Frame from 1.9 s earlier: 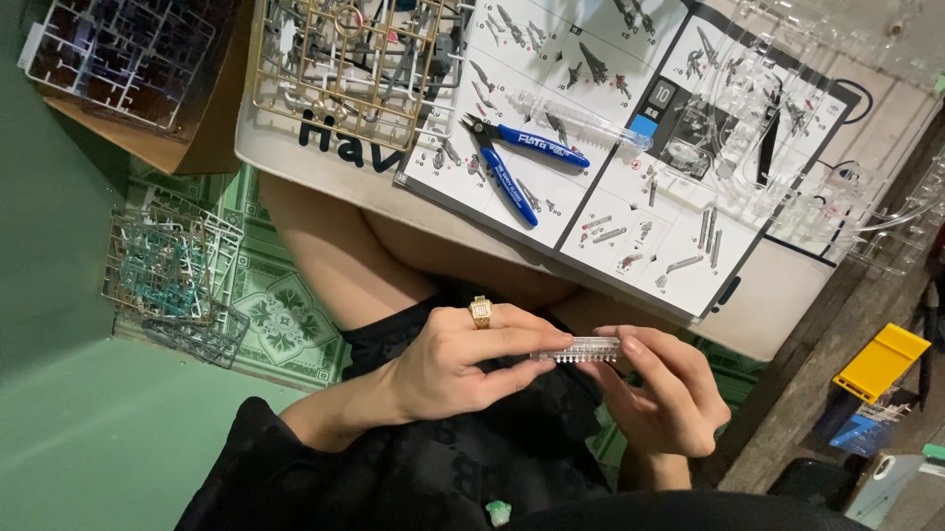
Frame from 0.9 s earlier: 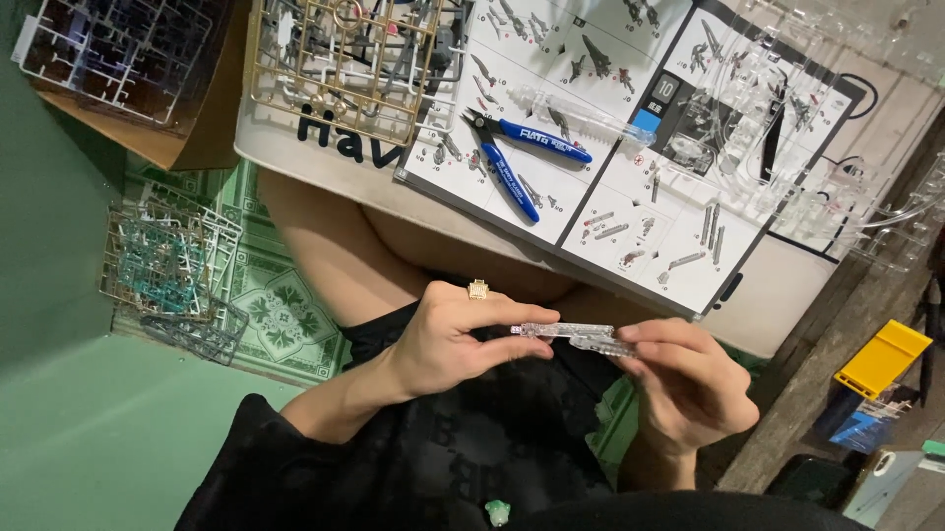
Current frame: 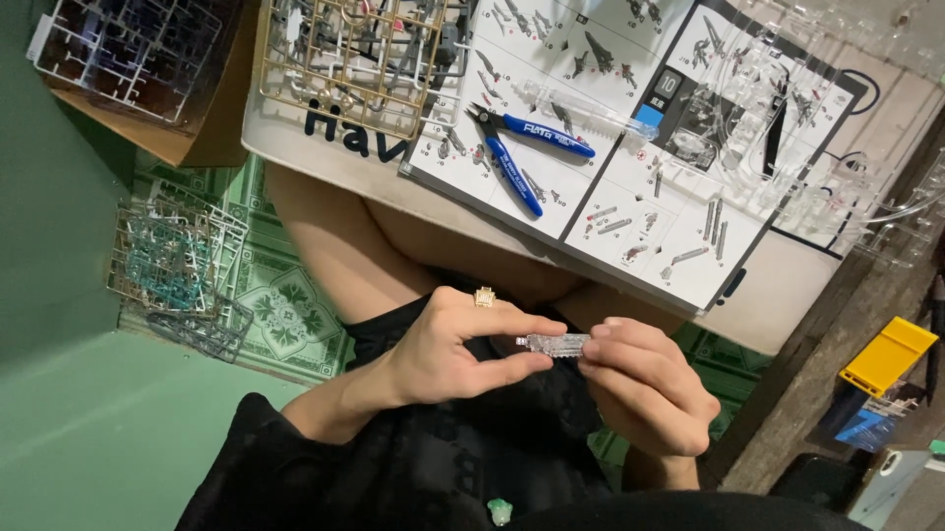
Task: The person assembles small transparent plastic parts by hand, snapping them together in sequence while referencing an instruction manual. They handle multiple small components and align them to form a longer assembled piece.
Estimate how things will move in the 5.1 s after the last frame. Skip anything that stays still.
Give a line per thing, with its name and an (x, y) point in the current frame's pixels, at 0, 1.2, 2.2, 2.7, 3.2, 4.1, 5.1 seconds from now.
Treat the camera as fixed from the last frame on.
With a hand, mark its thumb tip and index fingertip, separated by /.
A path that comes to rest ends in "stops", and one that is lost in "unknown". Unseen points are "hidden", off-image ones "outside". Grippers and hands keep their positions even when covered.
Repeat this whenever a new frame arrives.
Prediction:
clear ribbed plastic part: (549, 344) (557, 354) (557, 329) (551, 335) (552, 330) (536, 343) (561, 309)
clear ribbed plastic part: (570, 348) (576, 360) (605, 316) (599, 319) (599, 309) (565, 359) (576, 309)
left hand: (539, 366)/(556, 333) (537, 376)/(560, 338) (542, 331)/(546, 309) (548, 318)/(553, 298) (553, 324)/(555, 295) (552, 317)/(569, 303) (558, 318)/(559, 291)
right hand: (577, 365)/(583, 365) (584, 371)/(603, 347) (639, 334)/(605, 322) (620, 338)/(618, 314) (606, 332)/(615, 315) (585, 359)/(589, 348) (567, 319)/(584, 298)

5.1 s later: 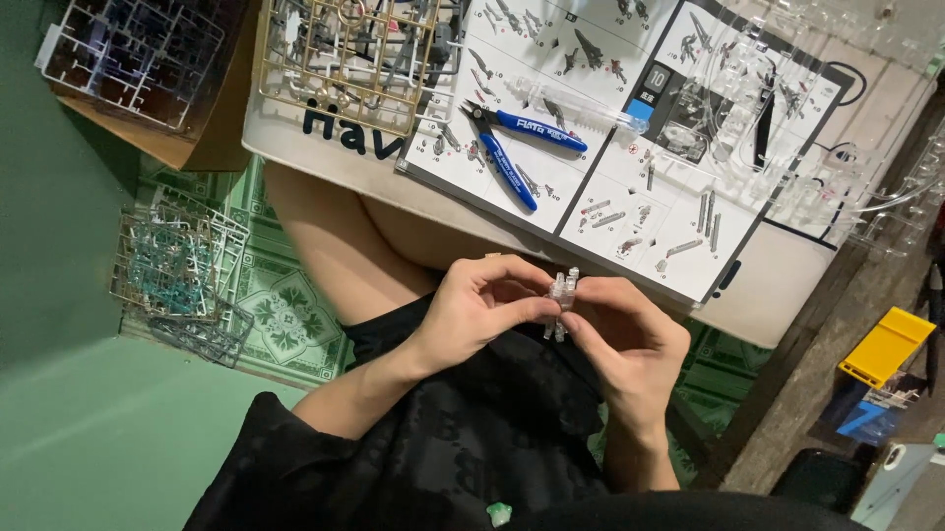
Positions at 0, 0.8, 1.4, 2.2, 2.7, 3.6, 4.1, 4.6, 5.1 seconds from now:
clear ribbed plastic part: (555, 302) (541, 287) (547, 310) (569, 395) (572, 404) (574, 428) (572, 441) (568, 427) (574, 394)
clear ribbed plastic part: (569, 301) (546, 291) (555, 317) (578, 402) (581, 411) (581, 435) (578, 447) (573, 432) (577, 399)
left hand: (552, 311)/(553, 284) (536, 305)/(540, 287) (527, 314)/(544, 284) (537, 411)/(550, 385) (543, 420)/(556, 401) (562, 439)/(527, 412) (566, 434)/(533, 419) (563, 432)/(537, 411) (568, 395)/(542, 385)
right hand: (560, 311)/(576, 289) (550, 320)/(557, 302) (558, 338)/(570, 306) (566, 407)/(587, 375) (575, 404)/(589, 382) (568, 424)/(582, 414) (575, 434)/(587, 416) (557, 427)/(572, 408) (573, 386)/(579, 383)

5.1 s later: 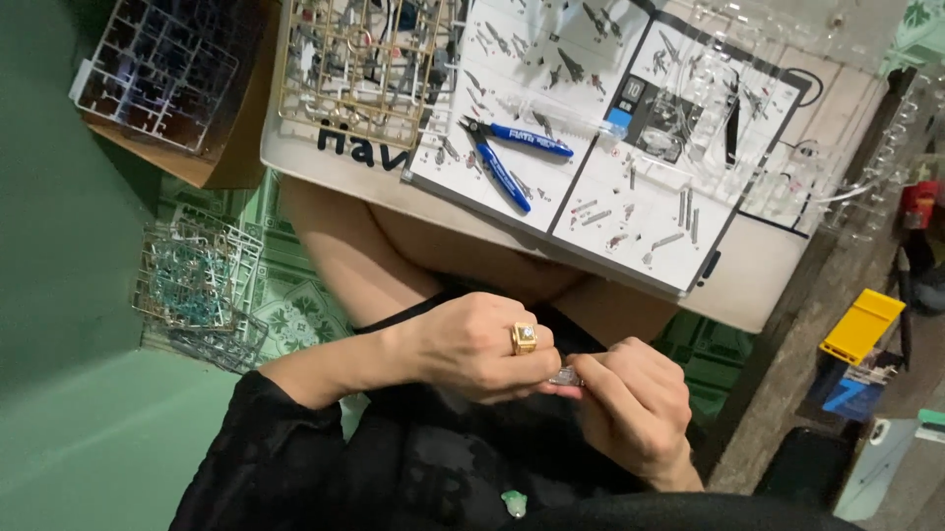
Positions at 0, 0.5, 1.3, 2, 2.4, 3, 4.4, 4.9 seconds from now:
clear ribbed plastic part: (564, 375) (567, 379) (572, 406) (565, 357) (564, 347) (553, 333) (524, 338) (540, 327)
clear ribbed plastic part: (567, 379) (571, 384) (578, 412) (570, 362) (571, 352) (560, 339) (530, 342) (545, 331)
left hand: (557, 374)/(534, 367) (559, 386)/(544, 353) (566, 414)/(544, 375) (562, 358)/(525, 344) (545, 351)/(524, 327) (525, 338)/(524, 323) (517, 346)/(496, 341) (536, 332)/(517, 331)
right hand: (564, 369)/(569, 366) (561, 379)/(578, 361) (576, 396)/(590, 378) (575, 352)/(582, 345) (568, 362)/(580, 331) (571, 347)/(568, 337) (534, 351)/(536, 345) (545, 339)/(548, 333)

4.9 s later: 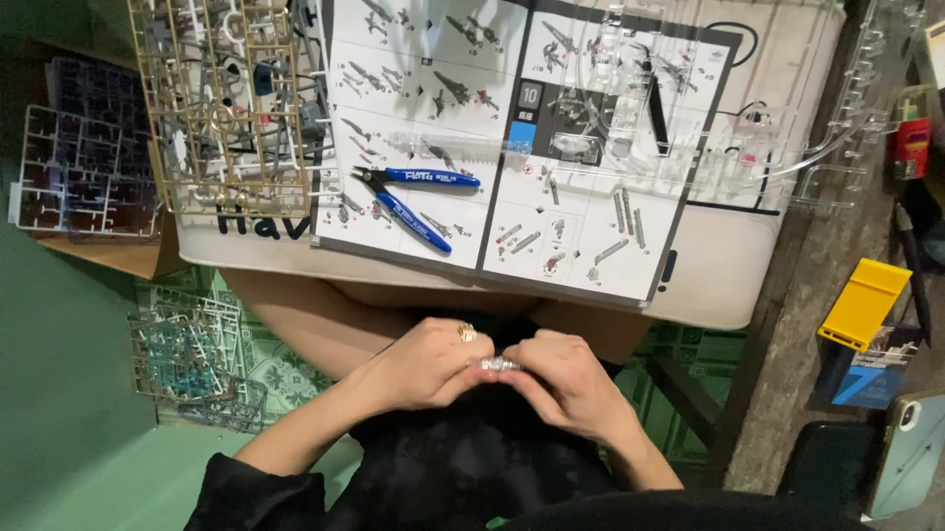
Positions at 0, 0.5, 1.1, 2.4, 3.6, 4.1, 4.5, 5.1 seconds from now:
clear ribbed plastic part: (496, 363) (524, 350) (513, 374) (520, 410) (511, 431) (500, 384) (490, 368) (487, 361)
clear ribbed plastic part: (502, 366) (533, 354) (521, 378) (525, 415) (516, 435) (506, 387) (494, 371) (493, 364)
left hand: (491, 370)/(475, 370) (510, 358)/(516, 339) (514, 389)/(521, 361) (503, 412)/(490, 391) (510, 441)/(489, 405) (488, 395)/(469, 383) (482, 367)/(453, 383) (482, 380)/(454, 376)
right hand: (503, 376)/(505, 369) (530, 355)/(523, 335) (528, 377)/(518, 363) (518, 415)/(523, 396) (508, 433)/(520, 412) (513, 381)/(514, 359) (506, 363)/(500, 352) (506, 361)/(501, 346)

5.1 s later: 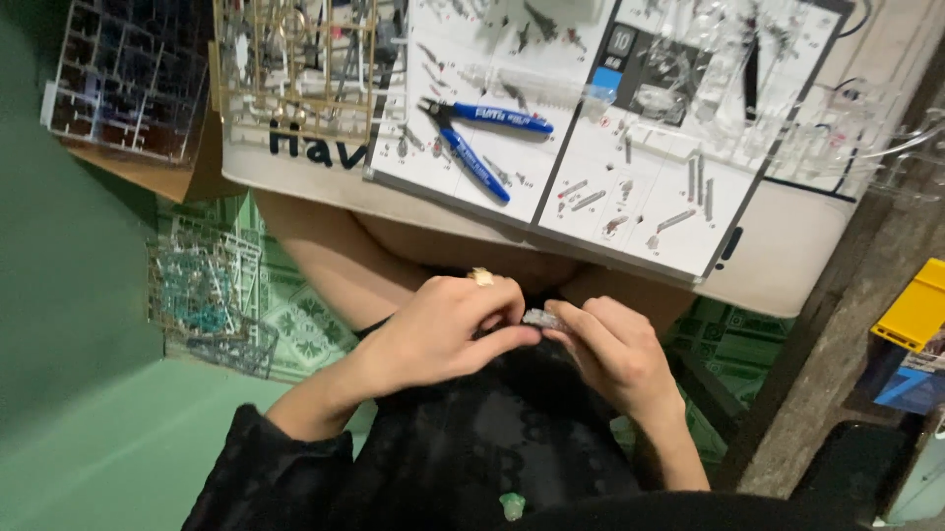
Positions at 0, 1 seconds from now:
clear ribbed plastic part: (539, 317) (549, 341)
clear ribbed plastic part: (545, 322) (555, 344)
left hand: (534, 335)/(504, 329) (524, 340)/(527, 341)
right hand: (558, 319)/(552, 305) (547, 345)/(534, 313)

